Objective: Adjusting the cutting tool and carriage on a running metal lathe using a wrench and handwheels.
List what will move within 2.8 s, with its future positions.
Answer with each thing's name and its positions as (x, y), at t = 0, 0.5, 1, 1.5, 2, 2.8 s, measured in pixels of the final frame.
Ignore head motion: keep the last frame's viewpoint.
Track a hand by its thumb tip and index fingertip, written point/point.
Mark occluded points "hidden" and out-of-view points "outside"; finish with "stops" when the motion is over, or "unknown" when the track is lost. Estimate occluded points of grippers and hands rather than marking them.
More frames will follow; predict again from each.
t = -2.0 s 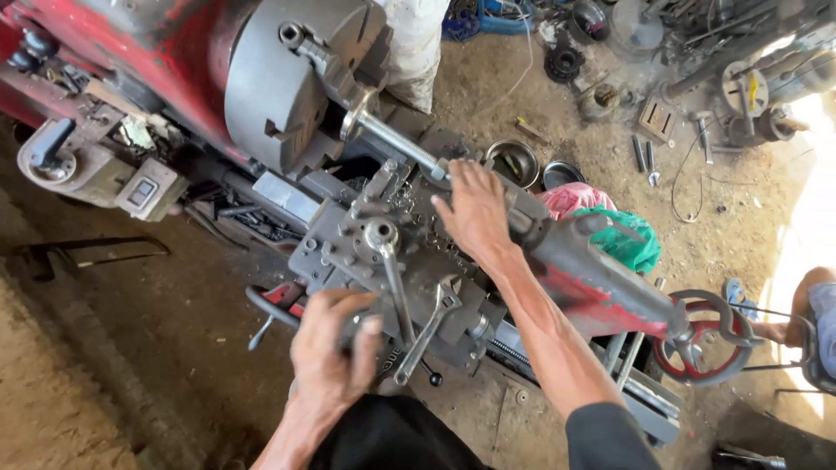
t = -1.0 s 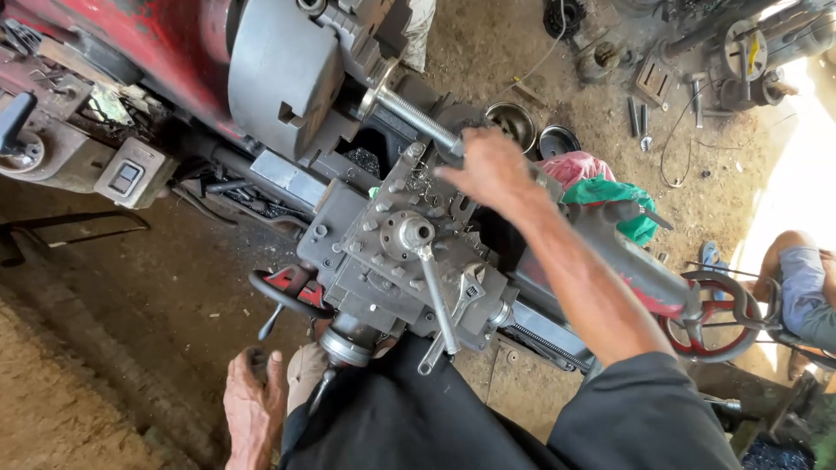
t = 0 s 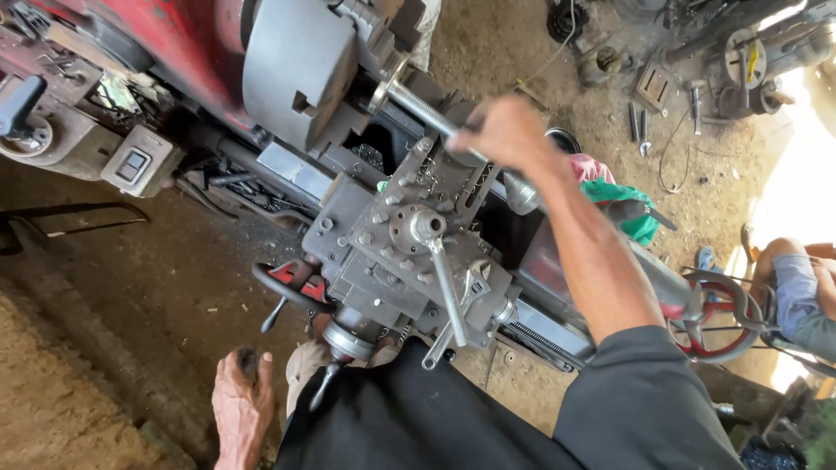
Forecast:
steel hex nut: (457, 137) (455, 133) (455, 133) (456, 129) (455, 134) (443, 128)
left hand: (264, 359)/(242, 350) (261, 350)/(245, 345) (170, 158)/(149, 146) outside outside outside
right hand: (470, 129)/(487, 127) (502, 84)/(508, 88) (469, 125)/(489, 111) (447, 146)/(467, 124) (463, 128)/(481, 113) (459, 108)/(470, 94)

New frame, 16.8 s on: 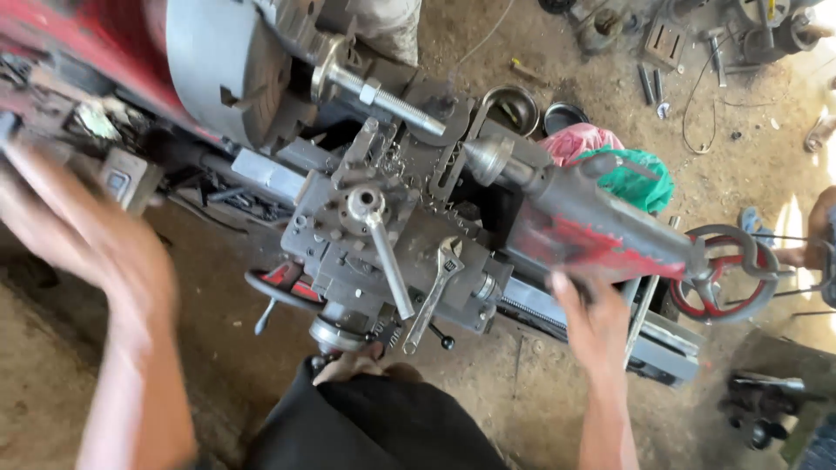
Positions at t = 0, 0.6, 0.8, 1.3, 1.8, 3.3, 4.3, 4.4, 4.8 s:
adjustable wrench: (432, 295) (418, 314) (325, 382) outside (344, 74) (322, 106) (332, 119) (335, 115) (322, 174)
steel hex nut: (370, 91) (370, 91) (370, 91) (370, 91) (364, 92) (353, 80) (346, 83) (349, 82) (342, 81)
left hand: (31, 160)/outside (390, 348)/(388, 334) (263, 458)/(291, 400) (304, 60)/(300, 80) (320, 98)/(312, 110) (305, 149)/(304, 146) (319, 153)/(320, 156) (318, 151)/(316, 159) (301, 215)/(295, 209)
right hand: (560, 278)/(552, 279) (505, 269)/(507, 266) (495, 228)/(500, 226) (427, 142)/(441, 135) (436, 123)/(446, 115) (389, 35)/(412, 45) (391, 61)/(410, 62) (413, 77)/(428, 77) (489, 187)/(504, 190)

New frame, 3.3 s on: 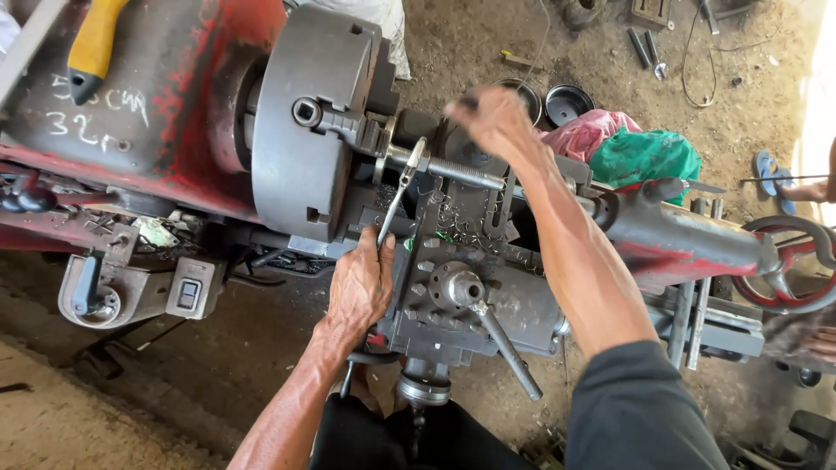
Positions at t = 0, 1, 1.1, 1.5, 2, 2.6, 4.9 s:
adjustable wrench: (398, 196) (397, 195) (398, 190) (391, 245) (377, 329) (369, 315) (369, 315)
long silver steel pipe: (701, 298) (701, 298) (701, 298) (701, 298) (701, 298) (709, 298) (305, 69)
left hand: (391, 242)/(383, 233) (393, 233)/(391, 232) (389, 228)/(386, 234) (382, 291)/(372, 283) (378, 352)/(355, 327) (412, 422)/(389, 385) unknown
right hand: (444, 108)/(461, 106) (464, 144)/(477, 136) (491, 158)/(500, 150) (593, 257)/(601, 252) (604, 403)/(601, 398) (695, 330)/(699, 348) (407, 204)/(483, 232)

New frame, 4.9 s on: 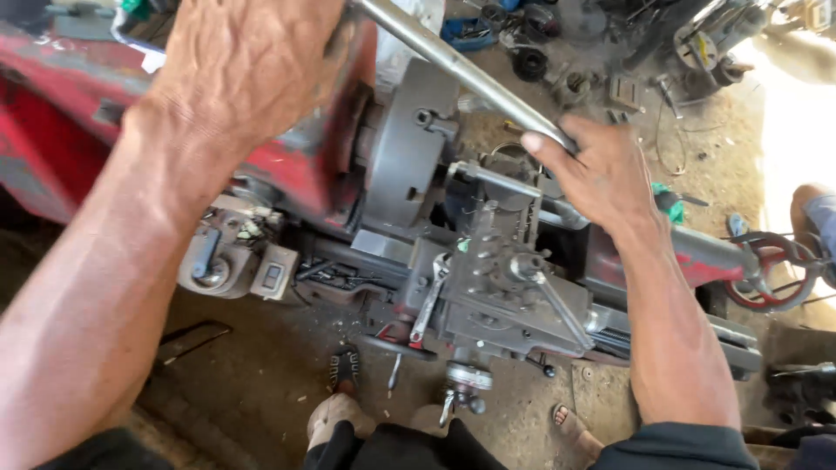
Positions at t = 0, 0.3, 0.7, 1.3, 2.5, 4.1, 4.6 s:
long silver steel pipe: (464, 72) (453, 78) (403, 59) (380, 60) (421, 61) (411, 75) (355, 62)
steel chuck key: (457, 107) (431, 105) (419, 99) (417, 90) (421, 88) (426, 96) (422, 82)
right hand: (532, 142)/(572, 168) (488, 122)/(505, 131) (470, 113)/(494, 133) (472, 95)/(502, 113) (482, 52)/(542, 52) unknown

